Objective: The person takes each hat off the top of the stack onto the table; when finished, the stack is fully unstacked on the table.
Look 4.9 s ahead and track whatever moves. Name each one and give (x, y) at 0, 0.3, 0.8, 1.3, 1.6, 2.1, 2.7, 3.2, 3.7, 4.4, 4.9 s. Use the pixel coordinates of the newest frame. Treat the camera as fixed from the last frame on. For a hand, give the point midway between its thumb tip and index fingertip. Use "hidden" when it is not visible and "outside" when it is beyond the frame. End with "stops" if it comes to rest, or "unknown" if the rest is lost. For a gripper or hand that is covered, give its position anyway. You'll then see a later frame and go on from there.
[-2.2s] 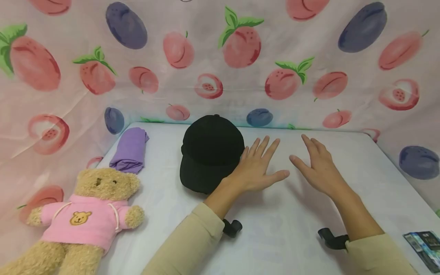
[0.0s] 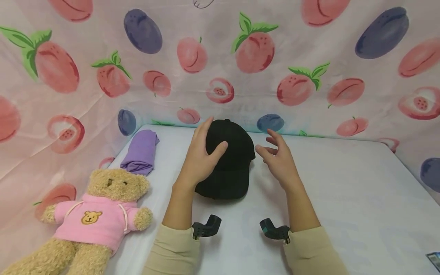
plain black baseball cap: (227, 158) (227, 158) (220, 156) (219, 157) (219, 156) (222, 155) (224, 153) (228, 151) (234, 150) (250, 148) (257, 148)
left hand: (221, 129) (206, 130) (201, 145) (201, 146) (202, 145) (203, 142) (206, 140) (210, 138) (215, 138) (228, 138) (237, 138)
right hand: (263, 137) (256, 138) (250, 147) (247, 147) (248, 146) (250, 143) (254, 139) (259, 136) (265, 135) (278, 133) (287, 133)

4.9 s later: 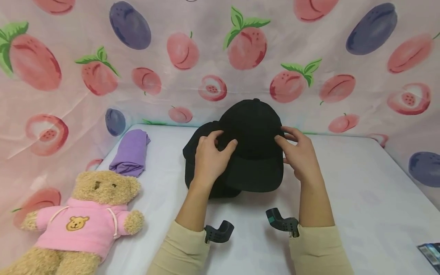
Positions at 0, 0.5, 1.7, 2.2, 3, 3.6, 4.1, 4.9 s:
plain black baseball cap: (252, 145) (260, 145) (280, 147) (289, 149) (300, 153) (309, 156) (316, 159) (327, 163)
left hand: (230, 136) (239, 137) (258, 139) (267, 140) (278, 145) (286, 151) (292, 156) (301, 160)
right hand: (280, 130) (289, 130) (309, 132) (318, 134) (329, 139) (335, 141) (345, 145) (356, 149)

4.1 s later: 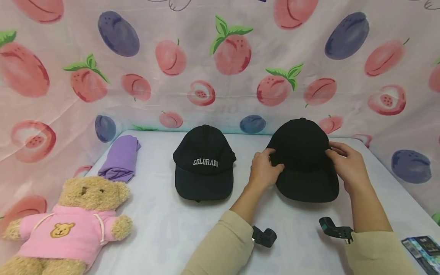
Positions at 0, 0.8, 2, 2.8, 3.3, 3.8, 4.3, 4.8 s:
plain black baseball cap: (302, 159) (313, 163) (320, 167) (321, 167) (325, 165) (326, 162) (329, 160) (332, 158)
left hand: (280, 157) (289, 161) (298, 171) (301, 173) (303, 177) (295, 178) (284, 180) (278, 182)
right hand: (329, 144) (339, 149) (346, 158) (336, 159) (339, 158) (343, 157) unknown

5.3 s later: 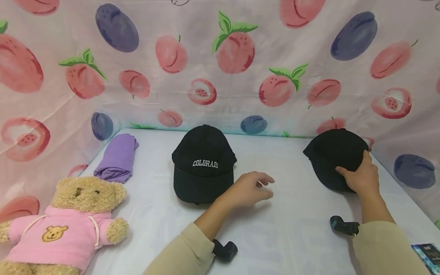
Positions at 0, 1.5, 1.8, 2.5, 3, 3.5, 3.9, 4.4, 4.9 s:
plain black baseball cap: (337, 159) (347, 155) (348, 154) (350, 154) stops
left hand: (274, 188) (221, 162) (196, 152) (180, 153) (181, 156) (181, 159) stops
right hand: (354, 159) (360, 157) (361, 157) (366, 158) (363, 157) (349, 150) (341, 150) (325, 150) (309, 151)

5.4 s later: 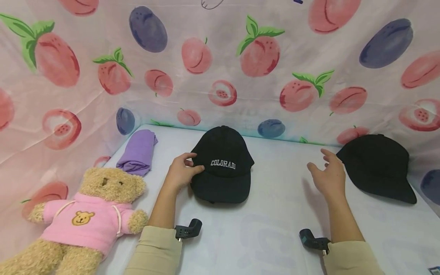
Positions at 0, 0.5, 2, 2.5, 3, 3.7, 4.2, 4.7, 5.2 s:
black COLORADO baseball cap: (222, 164) (222, 164) (222, 164) (221, 164) (222, 164) (223, 159) (224, 156) (229, 154) (236, 152)
left hand: (200, 160) (200, 160) (200, 160) (200, 159) (200, 160) (201, 154) (202, 150) (206, 148) (213, 148)
right hand: (318, 156) (304, 154) (260, 156) (247, 160) (245, 160) (247, 155) (250, 150) (255, 147) (261, 144)

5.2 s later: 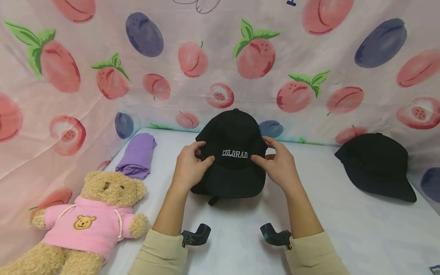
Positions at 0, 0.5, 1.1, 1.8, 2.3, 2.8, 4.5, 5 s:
black COLORADO baseball cap: (233, 154) (237, 152) (245, 151) (263, 153) (274, 154) (281, 157) (281, 162) (282, 162)
left hand: (210, 150) (215, 149) (223, 146) (241, 148) (252, 149) (259, 153) (264, 163) (269, 170)
right hand: (259, 146) (264, 145) (271, 144) (289, 147) (301, 148) (306, 151) unknown

